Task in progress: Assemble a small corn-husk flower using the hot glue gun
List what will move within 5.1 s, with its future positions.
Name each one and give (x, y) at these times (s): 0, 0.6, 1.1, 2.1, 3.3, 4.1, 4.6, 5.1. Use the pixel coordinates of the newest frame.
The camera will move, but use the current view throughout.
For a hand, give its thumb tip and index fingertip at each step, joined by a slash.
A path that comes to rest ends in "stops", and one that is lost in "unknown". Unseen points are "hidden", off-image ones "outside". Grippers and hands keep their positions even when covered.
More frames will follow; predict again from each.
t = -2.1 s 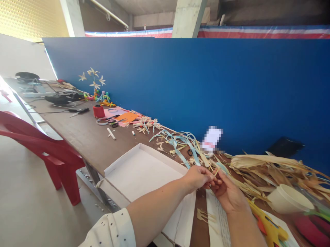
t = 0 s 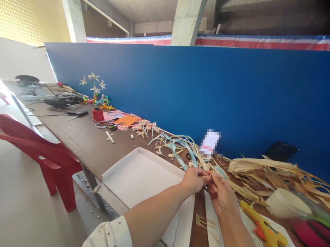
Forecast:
yellow hot glue gun: (265, 227) (265, 227) (265, 227) (265, 227) (265, 227) (265, 227) (268, 225) (273, 222)
small corn-husk flower piece: (210, 176) (212, 178) (212, 176) (213, 178) (213, 179) (217, 187) stops
left hand: (212, 178)/(209, 180) (215, 182)/(209, 183) (218, 179)/(210, 181) (216, 180)/(213, 182) (217, 182)/(211, 183) (218, 185)/(213, 186) (218, 185)/(213, 186) (217, 183)/(212, 184)
right hand: (213, 173)/(210, 172) (215, 174)/(213, 173) (219, 172)/(213, 169) (217, 173)/(211, 171) (218, 174)/(214, 171) (264, 232)/outside unknown

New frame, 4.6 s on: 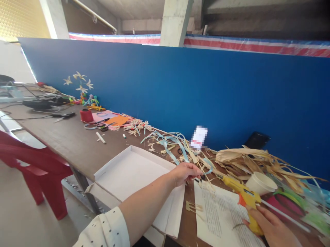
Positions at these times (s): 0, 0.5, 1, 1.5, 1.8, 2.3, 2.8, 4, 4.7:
yellow hot glue gun: (244, 200) (244, 196) (238, 192) (239, 192) (234, 192) (231, 191) stops

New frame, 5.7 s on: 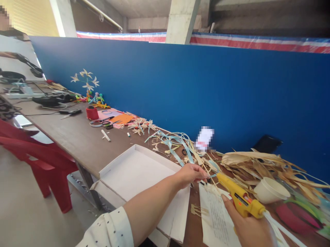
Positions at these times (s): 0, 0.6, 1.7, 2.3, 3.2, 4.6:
yellow hot glue gun: (240, 196) (239, 196) (239, 196) (252, 196) (244, 209) (244, 209)
right hand: (232, 216)/(224, 198) (230, 213)/(224, 198) (232, 214)/(224, 198) (237, 197)/(241, 199) unknown

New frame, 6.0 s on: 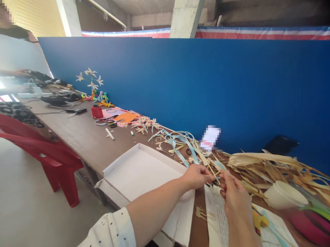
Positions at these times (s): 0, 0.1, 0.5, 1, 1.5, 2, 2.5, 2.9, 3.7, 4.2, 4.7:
right hand: (224, 171)/(221, 171) (221, 171)/(220, 172) (218, 173)/(219, 174) (217, 173)/(218, 175) (219, 173)/(217, 173) (217, 172)/(218, 174) (222, 170)/(217, 170) (216, 172)/(216, 173) (216, 171)/(214, 170) stops

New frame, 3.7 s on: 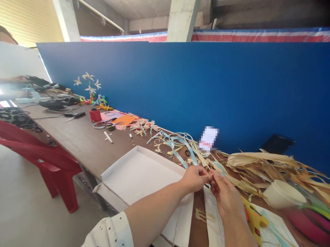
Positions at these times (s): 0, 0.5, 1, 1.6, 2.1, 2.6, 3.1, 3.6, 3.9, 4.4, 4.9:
yellow hot glue gun: (255, 218) (255, 218) (255, 218) (255, 218) (255, 218) (255, 218) (255, 218) (256, 217) (267, 222) (271, 218) (271, 218)
small corn-husk flower piece: (212, 176) (212, 178) (212, 178) (214, 179) (213, 177) (214, 179) (208, 176) (209, 178) (209, 177) (209, 176) (203, 164)
left hand: (212, 177)/(209, 179) (212, 179)/(208, 180) (214, 178)/(209, 179) (214, 181)/(209, 182) (214, 181)/(209, 181) (213, 180)/(209, 181) (209, 176)/(206, 179) (210, 178)/(207, 181) (210, 178)/(207, 181) (210, 176)/(208, 179) (206, 165)/(201, 168)
right hand: (214, 172)/(212, 170) (213, 174)/(213, 172) (214, 173)/(213, 171) (216, 173)/(217, 174) (220, 172)/(217, 172) (215, 174)/(214, 174) (242, 200)/(244, 200) (245, 219)/(255, 228) (260, 227)/(268, 238) (261, 206)/(263, 207) (205, 160)/(204, 162)

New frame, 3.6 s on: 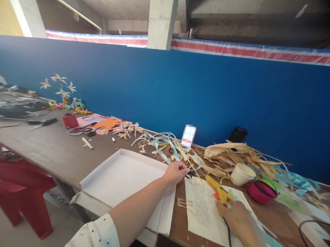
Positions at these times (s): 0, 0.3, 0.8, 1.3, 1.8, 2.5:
yellow hot glue gun: (221, 193) (229, 196) (229, 191) stops
small corn-husk flower piece: (188, 169) (188, 169) (188, 167) (182, 158) (185, 161) (187, 164)
left hand: (188, 170)/(186, 172) (188, 170)/(187, 172) (189, 168)/(187, 170) (184, 158)/(181, 162) (185, 160)/(183, 161) (186, 164)/(185, 165)
right hand: (217, 199)/(224, 204) (227, 203)/(234, 210) (226, 185)/(229, 186) (183, 154)/(184, 156) (189, 156)/(189, 155) (198, 170)/(197, 173)

